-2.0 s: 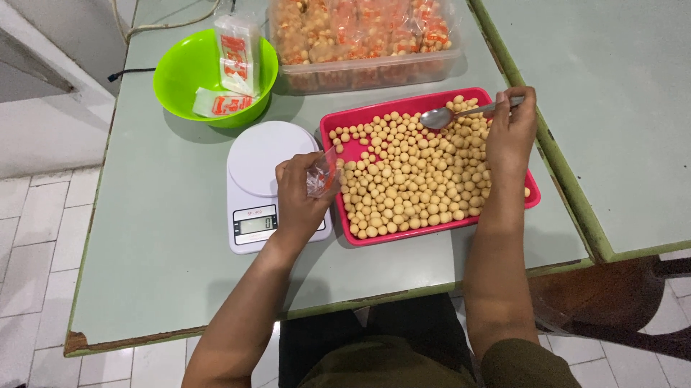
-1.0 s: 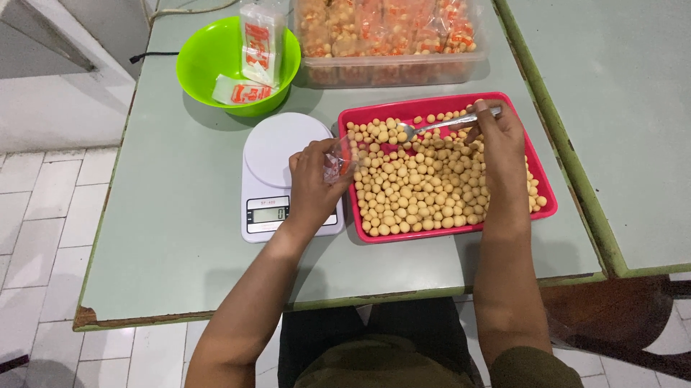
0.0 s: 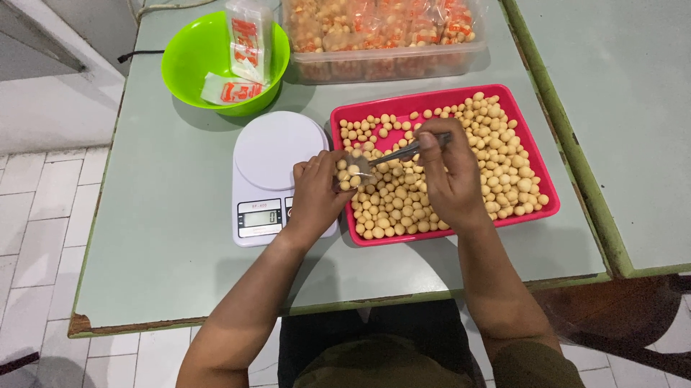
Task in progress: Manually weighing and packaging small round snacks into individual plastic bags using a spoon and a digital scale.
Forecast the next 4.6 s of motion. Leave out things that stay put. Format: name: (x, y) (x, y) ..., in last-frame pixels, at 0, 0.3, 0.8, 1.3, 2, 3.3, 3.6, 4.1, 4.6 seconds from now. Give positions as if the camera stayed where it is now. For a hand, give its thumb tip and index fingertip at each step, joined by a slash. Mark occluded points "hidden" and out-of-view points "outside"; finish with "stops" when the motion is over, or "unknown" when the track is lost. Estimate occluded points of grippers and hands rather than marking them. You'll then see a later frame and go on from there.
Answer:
metal spoon: (393, 155) (429, 129) (427, 123) (415, 128) (383, 156) (406, 131) (432, 121) (403, 146) (424, 121)
small clear bag with orange print: (348, 174) (341, 162) (333, 164) (336, 162) (342, 170) (326, 163) (333, 162) (344, 165) (337, 160)
left hand: (356, 190)/(346, 157) (355, 177)/(338, 151) (347, 170)/(325, 148) (347, 172)/(327, 148) (352, 182)/(340, 153) (341, 167)/(322, 148) (347, 170)/(329, 150) (355, 180)/(342, 154) (357, 174)/(341, 152)
right hand: (431, 136)/(421, 137) (504, 121)/(488, 113) (463, 106)/(457, 108) (463, 105)/(452, 112) (428, 139)/(416, 144) (448, 106)/(431, 115) (507, 98)/(483, 105) (458, 121)/(446, 126) (490, 132)/(475, 122)

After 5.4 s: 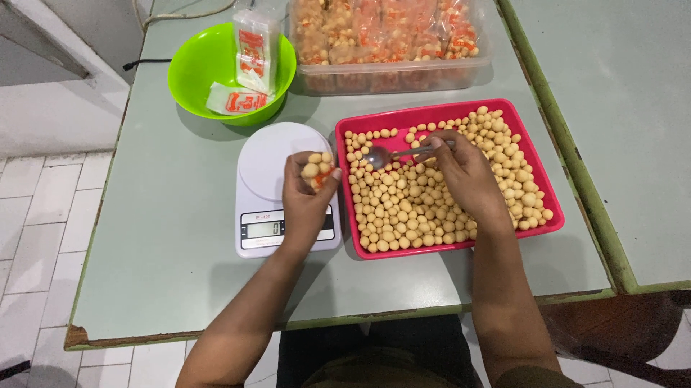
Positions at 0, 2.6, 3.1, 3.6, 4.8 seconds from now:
small clear bag with orange print: (317, 170) (302, 177) (287, 162) (306, 177) (334, 187)
left hand: (341, 175)/(318, 160) (304, 158)/(312, 146) (300, 155)/(291, 132) (307, 154)/(300, 141) (359, 196)/(355, 173)

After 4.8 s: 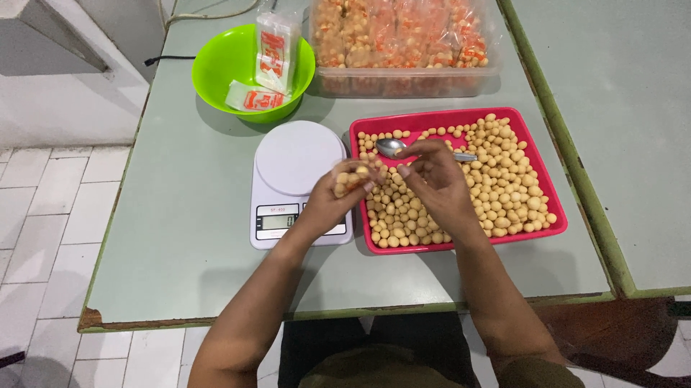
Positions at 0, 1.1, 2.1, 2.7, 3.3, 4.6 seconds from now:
metal spoon: (421, 152) (423, 151) (434, 127) (427, 136) (458, 126) (391, 153)
small clear bag with orange print: (354, 178) (348, 176) (343, 170) (342, 165) (360, 169) (339, 181)
left hand: (377, 188)/(374, 166) (359, 179)/(363, 162) (357, 174)/(354, 158) (360, 171)/(352, 155) (375, 181)/(363, 166) (325, 151)/(365, 152)
right hand: (399, 172)/(402, 147) (457, 157)/(461, 150) (468, 114)/(464, 111) (460, 122)/(453, 119) (525, 105)/(513, 103) (396, 198)/(383, 169)

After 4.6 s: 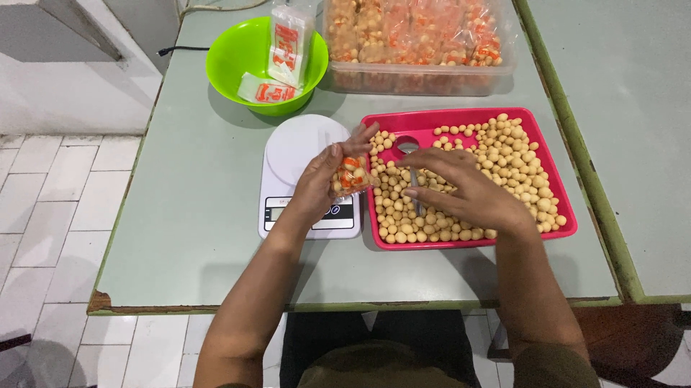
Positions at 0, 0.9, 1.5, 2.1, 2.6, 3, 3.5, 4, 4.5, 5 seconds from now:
small clear bag with orange print: (350, 174) (343, 188) (287, 146) (311, 141) (311, 141) (311, 141) (311, 141) (311, 141) (309, 135) (366, 180)
left hand: (338, 143)/(376, 146) (345, 158)/(369, 150) (191, 133)/(215, 124) (184, 133)/(215, 120) (179, 134)/(213, 119) (181, 134)/(214, 119) (186, 132)/(215, 119) (184, 133)/(216, 119) (228, 122)/(239, 113) (366, 163)/(365, 162)
right hand: (407, 192)/(394, 164) (344, 156)/(345, 154) (307, 113)/(318, 124) (329, 115)/(341, 123) (332, 115)/(343, 126) (330, 116)/(347, 133) (328, 108)/(354, 136) (328, 109)/(354, 134) (308, 114)/(316, 119) (367, 155)/(378, 151)

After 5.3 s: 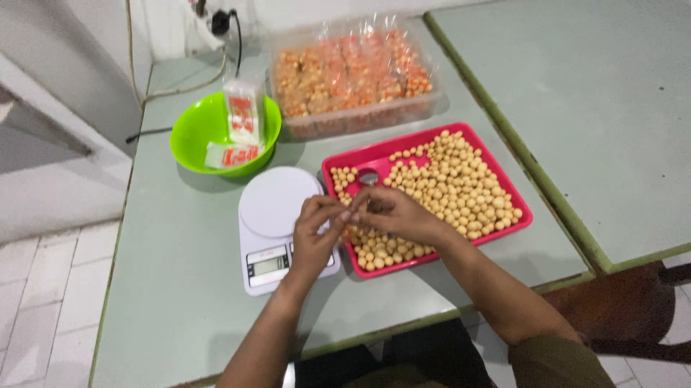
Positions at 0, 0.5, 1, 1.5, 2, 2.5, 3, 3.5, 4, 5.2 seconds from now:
small clear bag with orange print: (350, 227) (421, 75) (412, 80) stops
small clear bag with orange print: hidden hidden hidden hidden hidden hidden (221, 157) (215, 154) (228, 149) (332, 221)
left hand: (347, 213)/(350, 211) (345, 216)/(341, 204) (343, 215)/(341, 204) (339, 214)/(337, 205) (325, 208)/(324, 204) (325, 236)/(326, 229) (308, 232)/(313, 224) (297, 227)/(304, 221) (293, 226)/(301, 220) (328, 199)/(330, 208)
right hand: (351, 216)/(349, 205) (433, 63)/(435, 68) (421, 86)/(422, 87) (424, 83)/(430, 63) (358, 219)/(353, 209) (252, 171)/(249, 164) (234, 166)/(237, 154) (230, 161)/(236, 159) (224, 143)/(226, 145) (335, 207)/(328, 187)

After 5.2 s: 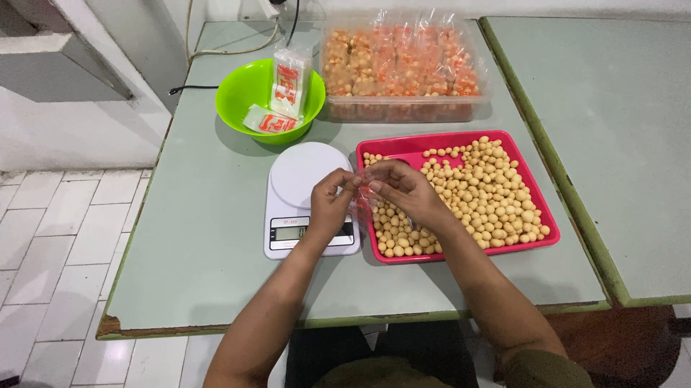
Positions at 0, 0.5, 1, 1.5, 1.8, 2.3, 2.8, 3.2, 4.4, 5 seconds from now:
metal spoon: (397, 178) (397, 178) (397, 178) (397, 178) (397, 178) (397, 178) (397, 178) (397, 178) (447, 150) (453, 159)
small clear bag with orange print: (364, 198) (364, 201) (370, 200) (372, 203) (376, 199) (376, 185) (376, 199) (369, 194) (363, 190) (364, 189)
left hand: (363, 177)/(363, 186) (370, 183)/(362, 199) (376, 188)/(364, 197) (381, 203)/(371, 191) (380, 204)/(371, 195) (378, 194)/(375, 170) (367, 214)/(380, 183) (361, 208)/(374, 172) (376, 195)/(363, 170) (376, 194)/(364, 170)
right hand: (370, 185)/(366, 165) (378, 189)/(382, 182) (387, 190)/(392, 189) (382, 194)/(371, 191) (383, 202)/(372, 199) (391, 178)/(373, 178) (371, 209)/(356, 204) (377, 213)/(362, 178) (452, 141)/(445, 144) (468, 144)/(469, 142)

